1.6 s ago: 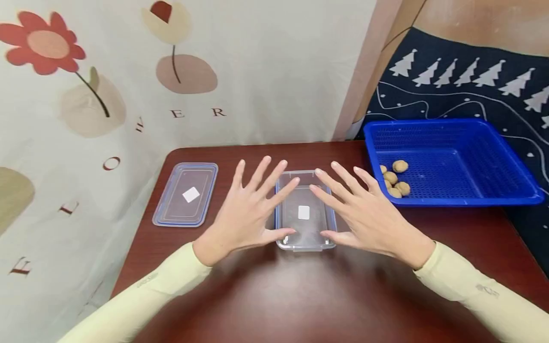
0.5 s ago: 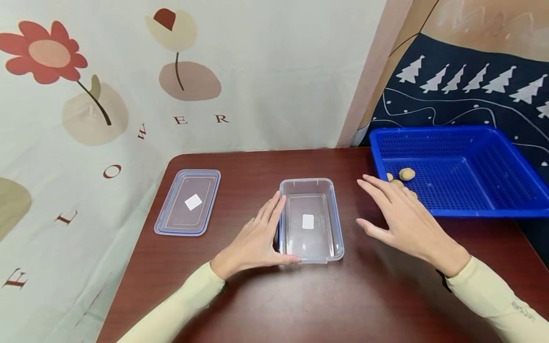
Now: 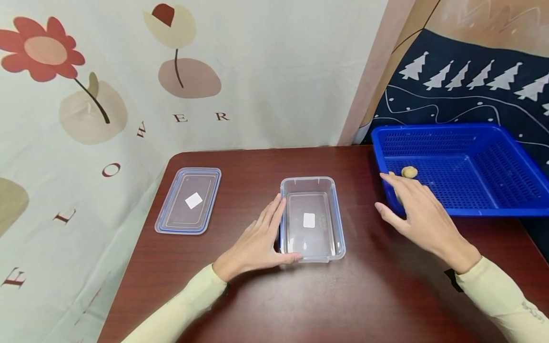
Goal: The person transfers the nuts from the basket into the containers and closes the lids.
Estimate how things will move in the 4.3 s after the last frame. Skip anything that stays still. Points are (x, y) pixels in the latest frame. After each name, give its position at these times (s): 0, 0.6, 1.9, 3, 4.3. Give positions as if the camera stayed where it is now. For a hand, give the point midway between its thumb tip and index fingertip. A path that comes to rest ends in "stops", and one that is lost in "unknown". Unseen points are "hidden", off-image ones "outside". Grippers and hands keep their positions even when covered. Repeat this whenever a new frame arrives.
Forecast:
tan walnut: (406, 199) (406, 199) (406, 199) (405, 192) (384, 179)
right hand: (372, 192) (385, 187) (392, 194) (396, 189) (379, 177)

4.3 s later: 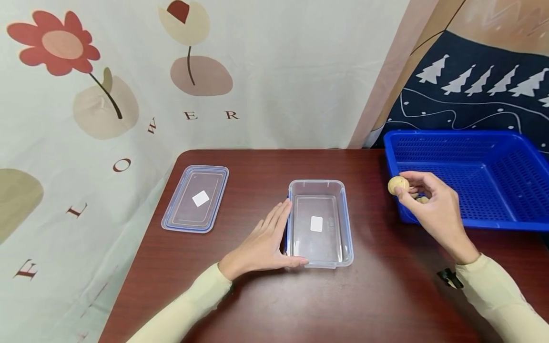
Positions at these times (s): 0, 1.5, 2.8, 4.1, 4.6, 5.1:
tan walnut: (398, 186) (338, 195) (313, 198) (303, 206) stops
right hand: (391, 183) (331, 193) (304, 198) (316, 201) (328, 198) (341, 195)

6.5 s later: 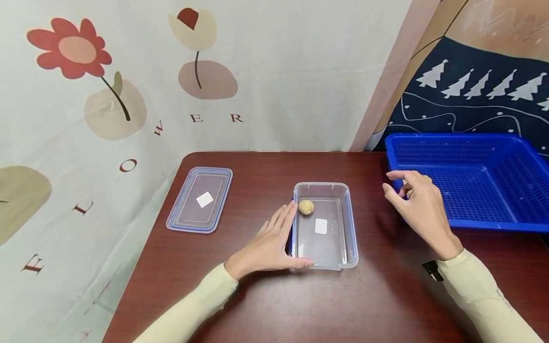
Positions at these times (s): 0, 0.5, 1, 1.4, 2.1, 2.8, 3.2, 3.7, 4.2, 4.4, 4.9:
tan walnut: (410, 201) (410, 201) (410, 201) (410, 201) (410, 201) (410, 201) (412, 199) (412, 195) (411, 189) (412, 185) (412, 179)
right hand: (379, 181) (391, 179) (401, 176) (402, 179) (401, 193) (402, 199) (401, 200) (400, 199) (402, 189) (402, 186) (405, 179)

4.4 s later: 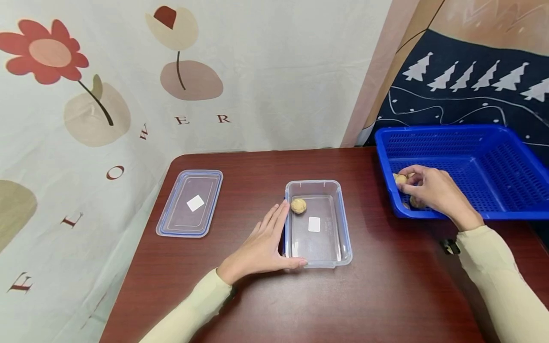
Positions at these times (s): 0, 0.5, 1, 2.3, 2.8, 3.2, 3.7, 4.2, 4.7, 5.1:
tan walnut: (401, 180) (401, 174) (402, 170) (387, 172) (379, 174) (374, 177) (364, 178) (353, 184) (343, 189) (337, 192)
right hand: (392, 181) (395, 174) (397, 170) (382, 172) (374, 174) (368, 176) (360, 179) (347, 185) (338, 190) (331, 193)

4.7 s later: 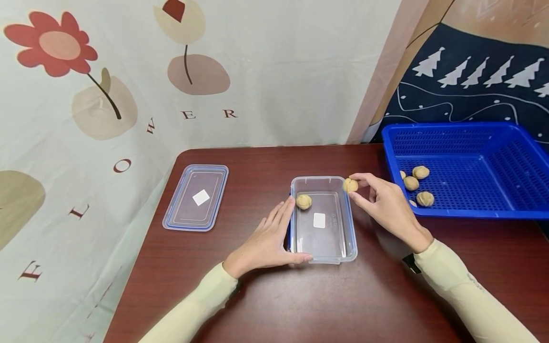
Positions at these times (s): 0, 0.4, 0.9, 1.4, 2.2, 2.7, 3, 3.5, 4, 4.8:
tan walnut: (350, 186) (343, 188) (333, 191) (329, 192) (314, 194) stops
right hand: (344, 187) (338, 190) (328, 192) (322, 194) (323, 193) (332, 191) (340, 190) (350, 183) (363, 176) (373, 172)

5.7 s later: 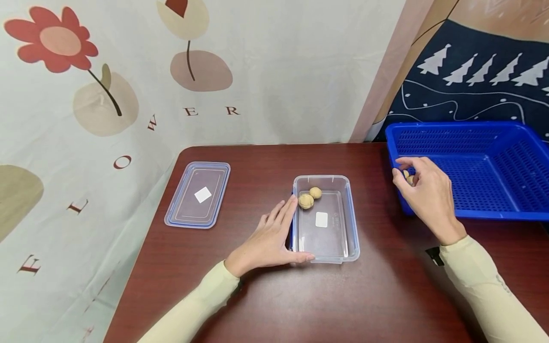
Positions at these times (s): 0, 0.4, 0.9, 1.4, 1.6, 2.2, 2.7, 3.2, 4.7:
right hand: (389, 167) (394, 168) (398, 165) (402, 165) (401, 167) (399, 176) (403, 179) (407, 184) (408, 178)

